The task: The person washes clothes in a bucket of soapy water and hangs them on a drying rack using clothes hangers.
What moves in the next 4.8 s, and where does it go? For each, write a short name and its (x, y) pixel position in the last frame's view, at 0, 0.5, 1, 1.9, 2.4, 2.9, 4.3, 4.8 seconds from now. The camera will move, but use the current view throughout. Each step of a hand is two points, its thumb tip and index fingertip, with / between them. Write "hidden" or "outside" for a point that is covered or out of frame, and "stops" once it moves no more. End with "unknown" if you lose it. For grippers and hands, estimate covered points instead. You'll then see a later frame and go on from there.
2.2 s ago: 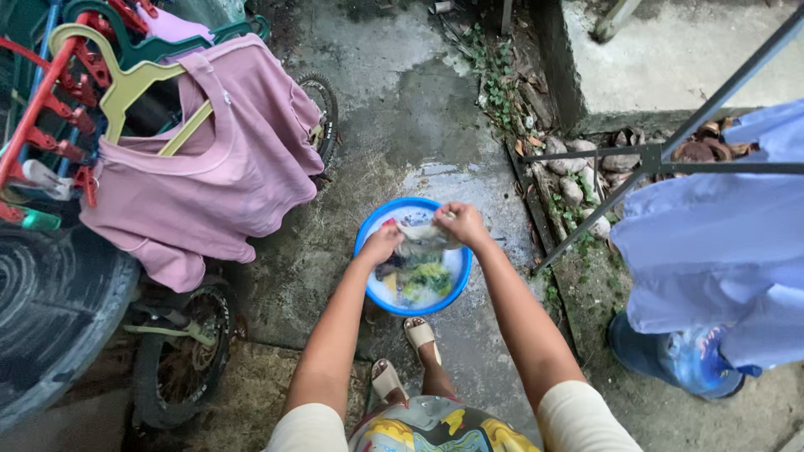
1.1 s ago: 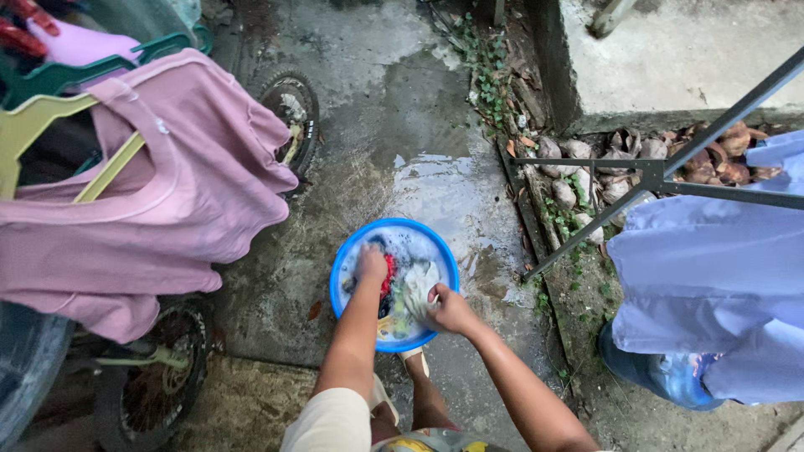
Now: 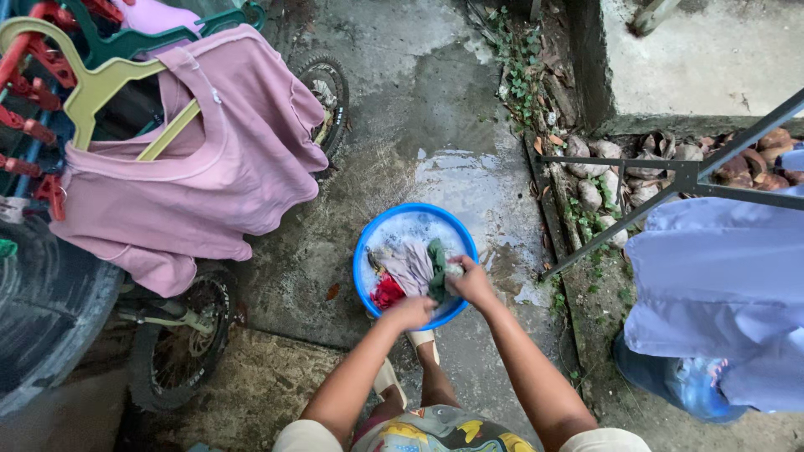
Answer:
pale pink and cream garment: (408, 267) (428, 260) (421, 224) (411, 263) (390, 247) (395, 234) (401, 245) (399, 231)
left hand: (430, 309)/(437, 297) (416, 250)/(415, 241) (416, 215)/(422, 207) (410, 284)/(410, 261) (399, 246)/(392, 237) (393, 228)/(405, 227) (405, 239)/(398, 229) (404, 219)/(413, 217)
right hand: (448, 275)/(451, 262) (467, 245)/(453, 240) (421, 249)/(418, 230) (412, 252)/(419, 242) (392, 246)/(388, 245) (369, 259)/(376, 254) (403, 249)/(401, 243) (388, 237)/(393, 238)

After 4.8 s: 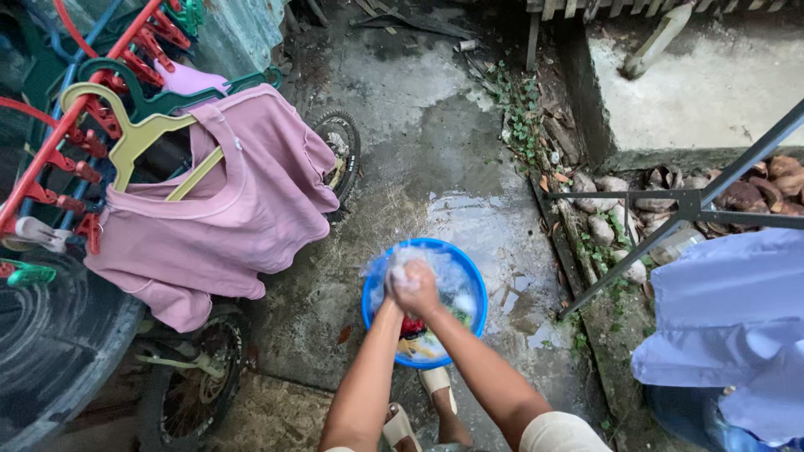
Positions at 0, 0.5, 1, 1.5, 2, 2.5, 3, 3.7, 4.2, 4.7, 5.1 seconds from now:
pale pink and cream garment: (404, 270) (414, 282) (426, 308) (399, 296) (425, 285) (420, 301) (403, 288) (429, 277) (423, 298) (428, 308) (420, 266)
left hand: (409, 259)/(419, 256) (410, 293)/(389, 270) (422, 314)/(408, 300) (409, 272)/(417, 275) (408, 264)/(415, 272) (422, 305)/(405, 313) (409, 285)/(404, 291) (416, 268)/(418, 280) (422, 310)/(416, 287) (427, 321)/(413, 299) (431, 279)/(421, 254)
right hand: (393, 276)/(398, 277) (433, 266)/(440, 267) (421, 304)/(427, 301) (376, 346)/(386, 333) (429, 252)/(439, 264) (419, 301)/(429, 305) (396, 292)/(397, 289) (436, 249)/(442, 257) (424, 293)/(425, 285) (417, 306)/(424, 302) (425, 240)/(431, 247)

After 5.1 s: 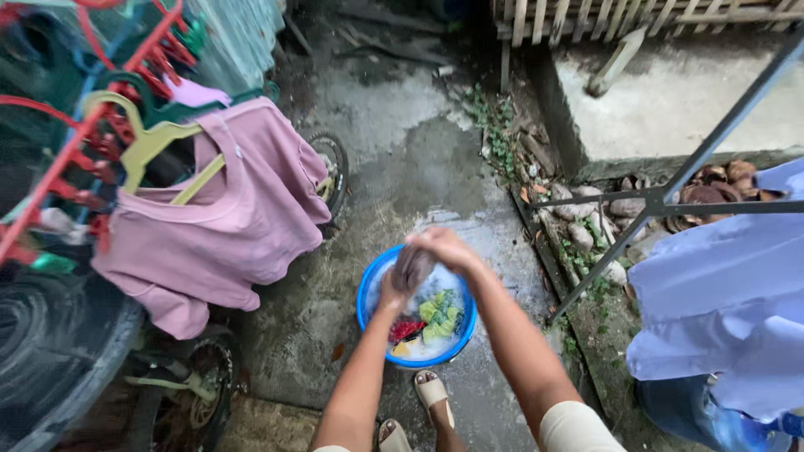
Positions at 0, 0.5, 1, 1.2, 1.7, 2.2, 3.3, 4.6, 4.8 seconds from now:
pale pink and cream garment: (412, 266) (442, 253) (401, 240) (395, 238) (392, 245) (355, 221) (332, 241) (285, 233) (283, 233)
left hand: (423, 279)/(412, 256) (463, 276)/(455, 223) (384, 224)/(386, 223) (378, 220)/(386, 224) (378, 227)/(383, 230) (328, 217)/(337, 221) (275, 233)/(286, 227) (221, 227)/(216, 219) (226, 233)/(212, 227)
right hand: (416, 240)/(422, 246) (426, 232)/(412, 241) (402, 222)/(398, 225) (392, 228)/(398, 229) (381, 229)/(392, 231) (396, 195)/(386, 166) (350, 202)/(330, 176) (326, 172)/(334, 160) (324, 155)/(341, 150)

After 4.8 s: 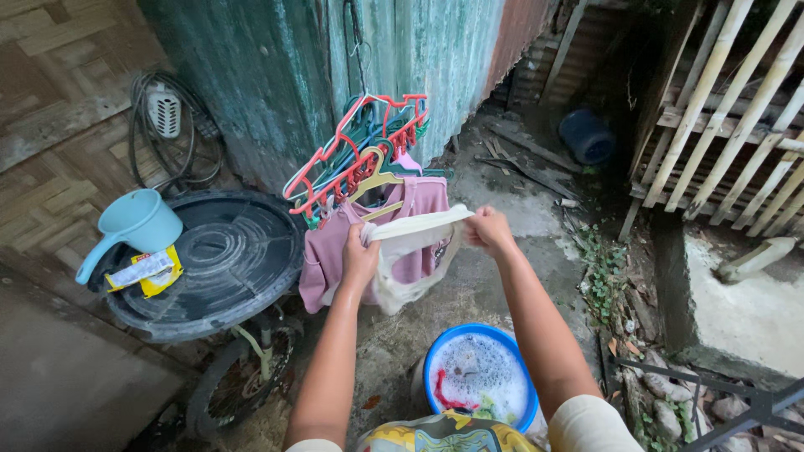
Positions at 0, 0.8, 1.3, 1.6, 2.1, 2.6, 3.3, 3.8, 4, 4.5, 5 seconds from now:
pale pink and cream garment: (408, 255) (399, 271) (382, 259) (379, 262) (381, 262) (403, 258) (425, 248) (425, 273) (402, 291) (400, 287) (402, 270)
left hand: (378, 236)/(370, 228) (371, 246)/(374, 225) (374, 250)/(365, 218) (353, 245)/(342, 220) (376, 257)/(359, 240) (378, 269)/(383, 268) (419, 269)/(415, 251) (399, 253)/(409, 249) (397, 252)/(404, 252) (385, 253)/(389, 253) (362, 266)/(372, 266)
right hand: (461, 215)/(474, 217) (423, 254)/(424, 241) (390, 254)/(387, 249) (391, 236)/(391, 237) (390, 217)/(391, 222) (416, 197)/(417, 197) (439, 196)/(430, 158) (470, 225)/(467, 209) (447, 249)/(448, 239) (405, 267)/(403, 259) (445, 213)/(439, 210)

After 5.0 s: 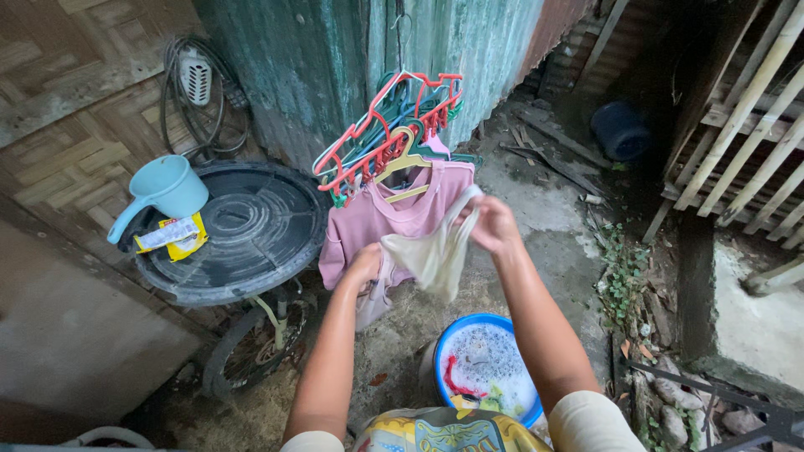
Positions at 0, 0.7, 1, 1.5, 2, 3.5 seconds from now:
pale pink and cream garment: (425, 257) (411, 277) (406, 276) (397, 278) (392, 244) (377, 225)
left hand: (383, 249)/(393, 250) (397, 242)/(394, 238) (400, 246)/(400, 245) (396, 228)/(390, 223) (383, 199)/(387, 201) (365, 181)/(360, 169)
right hand: (476, 203)/(471, 199) (426, 223)/(423, 221) (414, 230)/(420, 227) (396, 240)/(393, 228) (396, 199)/(394, 187) (380, 159)/(378, 157)

